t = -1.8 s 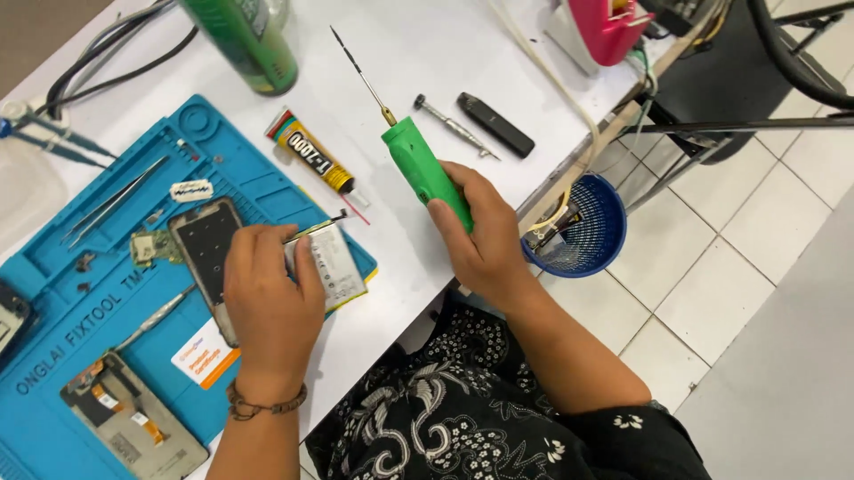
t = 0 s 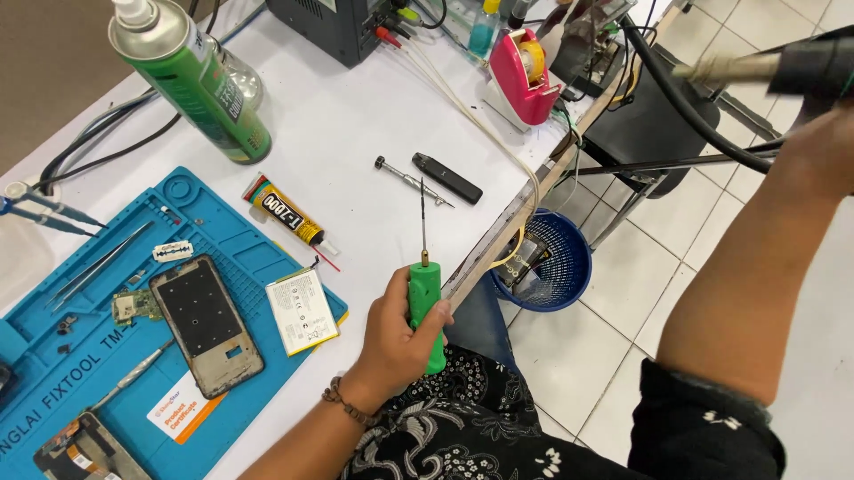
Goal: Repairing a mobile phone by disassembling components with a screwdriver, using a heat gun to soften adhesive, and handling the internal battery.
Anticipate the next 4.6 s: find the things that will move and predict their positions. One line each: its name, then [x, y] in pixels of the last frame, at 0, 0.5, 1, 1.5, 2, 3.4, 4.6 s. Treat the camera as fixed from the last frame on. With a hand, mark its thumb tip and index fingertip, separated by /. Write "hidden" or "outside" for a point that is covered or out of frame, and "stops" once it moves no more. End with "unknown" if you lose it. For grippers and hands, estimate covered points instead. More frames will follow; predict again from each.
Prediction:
black heat gun with metal nozzle: hidden [607, 241] [587, 222] [584, 220] [582, 220] [582, 213] [582, 200]
left hand: [442, 305]/[436, 282] [454, 304]/[453, 288] stops

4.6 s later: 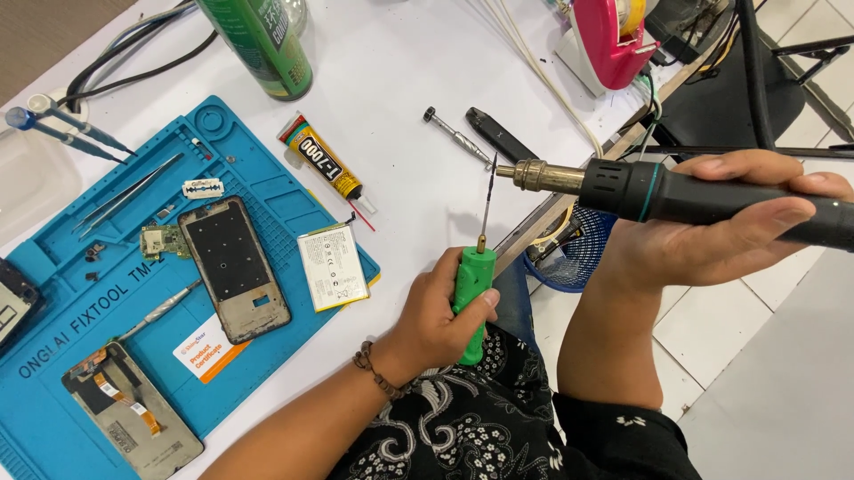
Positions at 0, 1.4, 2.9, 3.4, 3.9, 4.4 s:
black heat gun with metal nozzle: [678, 197] [695, 181] [686, 213] [758, 195] outside outside
right hand: [801, 202]/[798, 166] [816, 187]/[816, 137] [804, 216]/[799, 175] outside outside outside

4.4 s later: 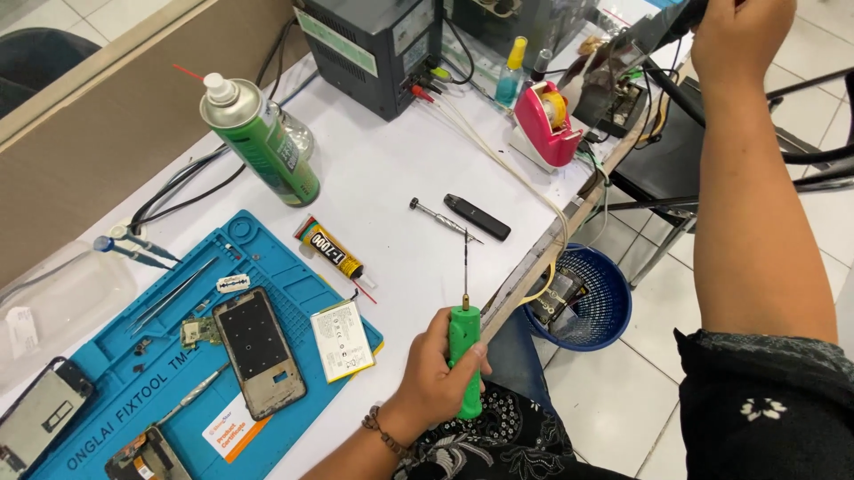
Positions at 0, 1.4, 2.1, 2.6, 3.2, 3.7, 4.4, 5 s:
green glue remover tool with metal needle: [464, 355] [465, 350] [472, 395] [471, 419] [471, 428] [471, 437] [465, 407] [467, 414]
left hand: [483, 343]/[482, 333] [481, 344]/[478, 321] [491, 393]/[485, 356] [493, 420]/[487, 385] [488, 423]/[495, 396] [489, 437]/[498, 406] [487, 409]/[473, 370] [491, 419]/[478, 379]
right hand: outside/[739, 20] [472, 266]/[467, 268] [477, 316]/[477, 322] [478, 322]/[478, 327] [477, 338]/[476, 341] [483, 332]/[478, 339] [474, 314]/[474, 322] [482, 308]/[473, 313]

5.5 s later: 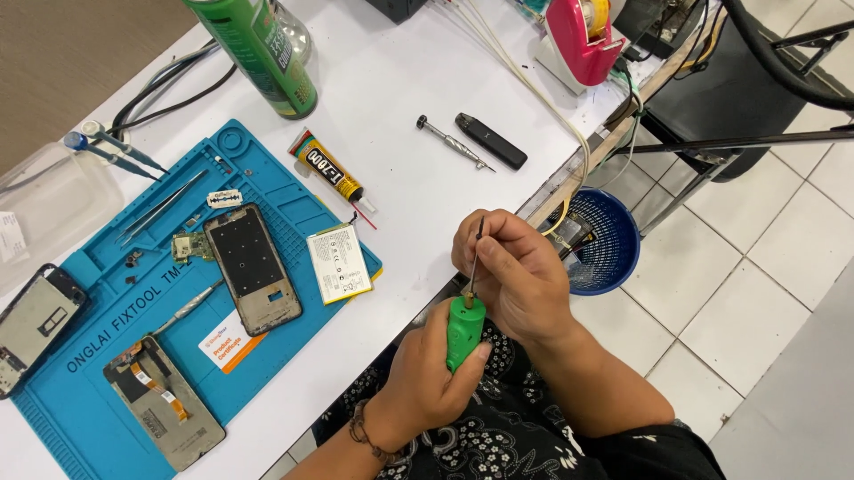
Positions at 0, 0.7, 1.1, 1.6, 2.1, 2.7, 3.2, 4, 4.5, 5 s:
green glue remover tool with metal needle: [463, 343] [483, 372] [434, 342] [427, 303] [424, 185] [404, 170] [398, 167] [404, 173] [422, 163] [438, 155]
phone display panel with orange flex cable: [163, 403] [163, 403] [163, 403] [163, 403] [163, 403] [163, 403] [163, 403] [163, 406] [145, 403] [119, 401]
left hand: [486, 347]/[475, 308] [500, 379]/[492, 340] [456, 340]/[453, 312] [422, 319]/[405, 271] [141, 396]/[167, 393] [62, 404]/[92, 406] [25, 404]/[49, 394] [164, 373]/[85, 373] [164, 394]/[86, 379] [139, 412]/[71, 373]
right hand: [481, 241]/[476, 249] [596, 167]/[588, 179] [580, 240]/[584, 275] [455, 337]/[443, 266] [423, 199]/[431, 165] [407, 183]/[409, 151] [407, 186]/[413, 151] [411, 192]/[416, 159] unknown

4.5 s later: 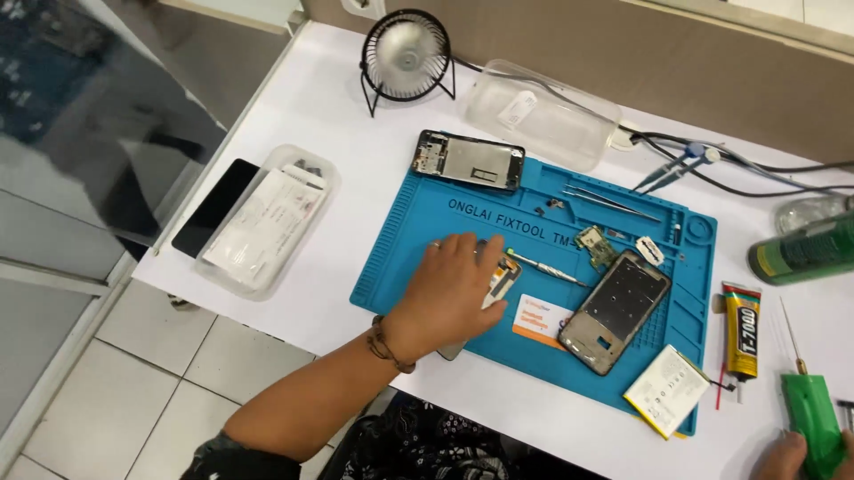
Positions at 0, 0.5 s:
phone display panel with orange flex cable: [486, 293] [486, 275]

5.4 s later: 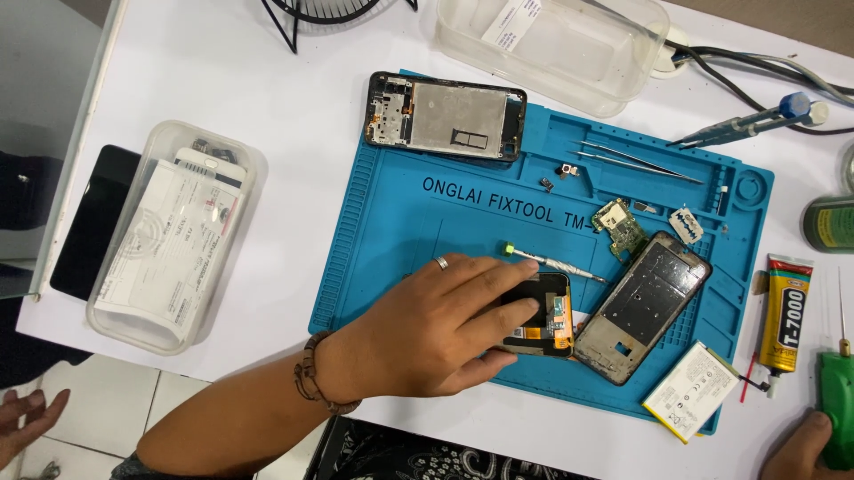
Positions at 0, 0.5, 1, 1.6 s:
phone display panel with orange flex cable: [523, 315] [508, 299] [459, 271] [494, 295]
left hand: [516, 356]/[532, 308] [510, 338]/[525, 290] [467, 305]/[471, 248] [499, 316]/[507, 268]

